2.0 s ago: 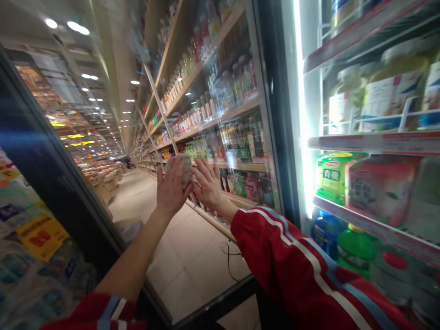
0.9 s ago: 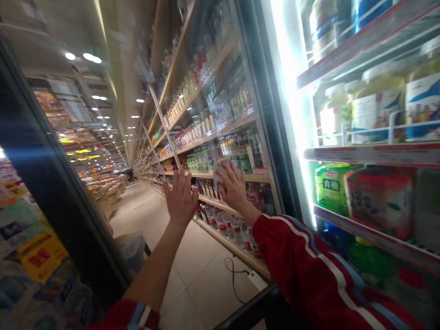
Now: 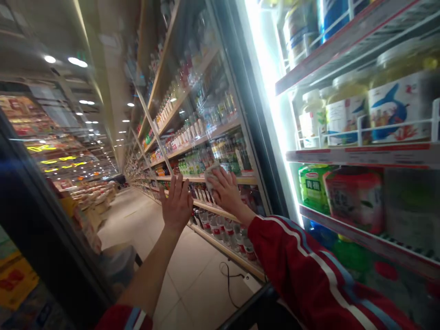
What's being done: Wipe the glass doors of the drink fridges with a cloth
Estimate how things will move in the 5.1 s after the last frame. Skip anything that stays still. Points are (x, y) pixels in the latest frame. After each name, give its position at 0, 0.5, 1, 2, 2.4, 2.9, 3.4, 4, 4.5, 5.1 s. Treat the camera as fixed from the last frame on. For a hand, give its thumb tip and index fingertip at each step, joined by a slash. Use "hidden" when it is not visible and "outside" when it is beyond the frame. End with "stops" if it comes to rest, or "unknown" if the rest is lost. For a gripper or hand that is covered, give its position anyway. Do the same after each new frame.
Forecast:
grey-white cleaning cloth: (215, 177) (246, 166) (246, 155) (226, 160) (217, 163) (204, 169) (189, 182) (186, 181) (154, 180) (117, 204)
left hand: (190, 194)/(190, 178) (190, 194)/(190, 178) (191, 197)/(191, 182) (191, 201)/(192, 186) (191, 201)/(192, 187) (178, 201)/(174, 185) (193, 190)/(189, 177) (192, 189)/(193, 177) (166, 192)/(167, 178) (141, 209)/(137, 195)
right hand: (216, 189)/(209, 179) (240, 175)/(239, 162) (243, 163)/(243, 149) (226, 170)/(221, 157) (217, 175)/(211, 163) (204, 181)/(198, 168) (195, 197)/(190, 178) (200, 192)/(195, 177) (200, 194)/(195, 179) (181, 196)/(170, 185)

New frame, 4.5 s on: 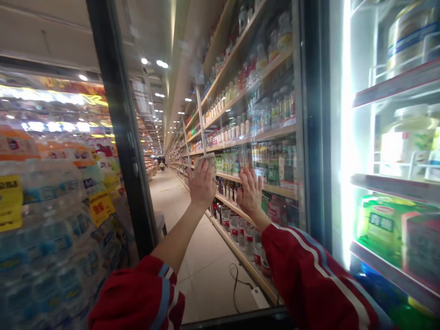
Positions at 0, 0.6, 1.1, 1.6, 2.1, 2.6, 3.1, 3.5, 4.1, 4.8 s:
grey-white cleaning cloth: (206, 165) (177, 177) (156, 179) (176, 180) (196, 179) (198, 178) (204, 178) (190, 175) (205, 179) (220, 178)
left hand: (213, 178)/(216, 166) (191, 186)/(191, 174) (169, 189)/(165, 176) (185, 190)/(184, 178) (200, 191)/(203, 179) (204, 191)/(206, 179) (210, 189)/(213, 177) (199, 188)/(199, 174) (203, 194)/(196, 174) (206, 193)/(204, 177)
right hand: (240, 189)/(238, 173) (223, 185)/(217, 173) (223, 186)/(217, 173) (224, 186)/(218, 174) (224, 186)/(218, 174) (223, 186)/(218, 174) (223, 185)/(218, 175) (224, 185)/(219, 175) (206, 186)/(208, 176) (217, 186)/(215, 175)

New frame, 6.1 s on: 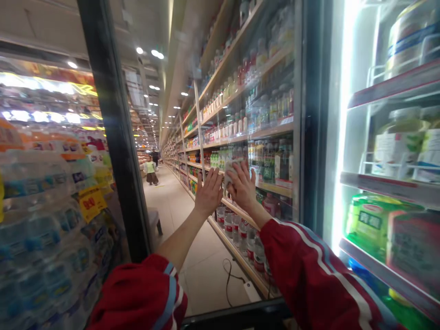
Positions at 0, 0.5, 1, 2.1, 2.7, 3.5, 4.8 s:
grey-white cleaning cloth: (234, 173) (242, 176) (257, 172) (285, 170) (268, 168) (270, 161) (246, 166)
left hand: (221, 188)/(224, 174) (221, 188)/(224, 173) (221, 188)/(224, 173) (221, 188)/(224, 174) (222, 188)/(224, 174) (222, 189)/(224, 174) (206, 186)/(205, 171)
right hand: (230, 183)/(226, 173) (239, 183)/(236, 173) (252, 180)/(249, 170) (278, 177)/(278, 165) (266, 177)/(263, 165) (266, 170)/(263, 158) (243, 178)/(240, 167)

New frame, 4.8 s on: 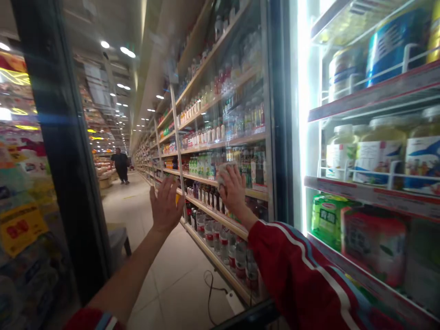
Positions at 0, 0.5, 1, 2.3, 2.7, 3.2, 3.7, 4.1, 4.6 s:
grey-white cleaning cloth: (225, 174) (225, 172) (217, 173) (163, 180) (120, 179) (121, 172) (172, 167) (184, 172) (170, 166)
left hand: (183, 197)/(182, 181) (178, 198)/(179, 182) (178, 198)/(179, 183) (173, 195)/(169, 182) (134, 192)/(122, 175) (136, 187)/(124, 169) (174, 182)/(175, 165) (187, 187)/(190, 172) (177, 182)/(177, 165)
right hand: (223, 185)/(219, 175) (219, 182)/(216, 171) (209, 183)/(206, 172) (194, 206)/(195, 190) stops

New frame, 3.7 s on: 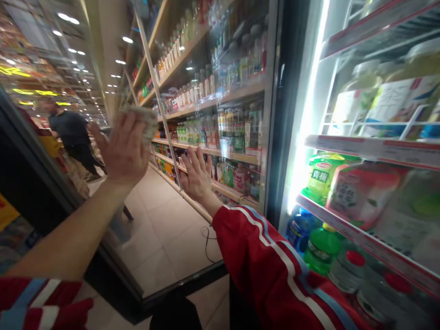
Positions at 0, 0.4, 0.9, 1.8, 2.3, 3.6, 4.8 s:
grey-white cleaning cloth: (140, 123) (159, 131) (136, 122) (162, 134) (158, 152) (186, 173) (170, 202)
left hand: (147, 144)/(144, 120) (166, 149)/(167, 131) (152, 143)/(147, 121) (169, 153)/(172, 138) (164, 176)/(147, 149) (163, 214)/(158, 197) (143, 244)/(151, 241)
right hand: (181, 172)/(180, 156) (181, 173)/(181, 156) (182, 174)/(182, 155) (185, 173)/(182, 157) (154, 171)/(153, 151) (188, 187)/(180, 174) (171, 213)/(159, 207)

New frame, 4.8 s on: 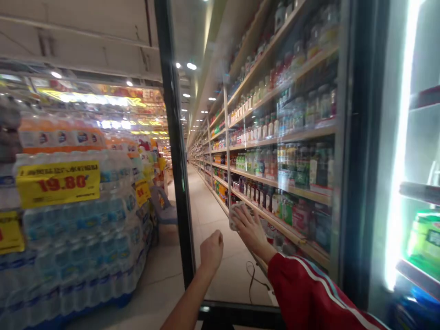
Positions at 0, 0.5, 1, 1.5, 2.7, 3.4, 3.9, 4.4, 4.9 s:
grey-white cleaning cloth: (239, 215) (233, 218) (236, 226) (229, 217) (255, 215) (277, 205) (284, 207) (294, 218) (304, 226)
left hand: (217, 241)/(221, 242) (211, 243)/(217, 245) (222, 240)/(218, 221) (215, 239)/(212, 221) (242, 239)/(241, 219) (259, 237)/(259, 217) (267, 236)/(267, 218) (279, 240)/(281, 223) (284, 239)/(286, 222)
right hand: (238, 225)/(231, 216) (236, 224)/(226, 218) (238, 235)/(229, 228) (227, 231)/(222, 217) (256, 224)/(248, 214) (275, 217)/(267, 204) (284, 220)/(275, 206) (294, 230)/(285, 217) (304, 239)/(295, 223)

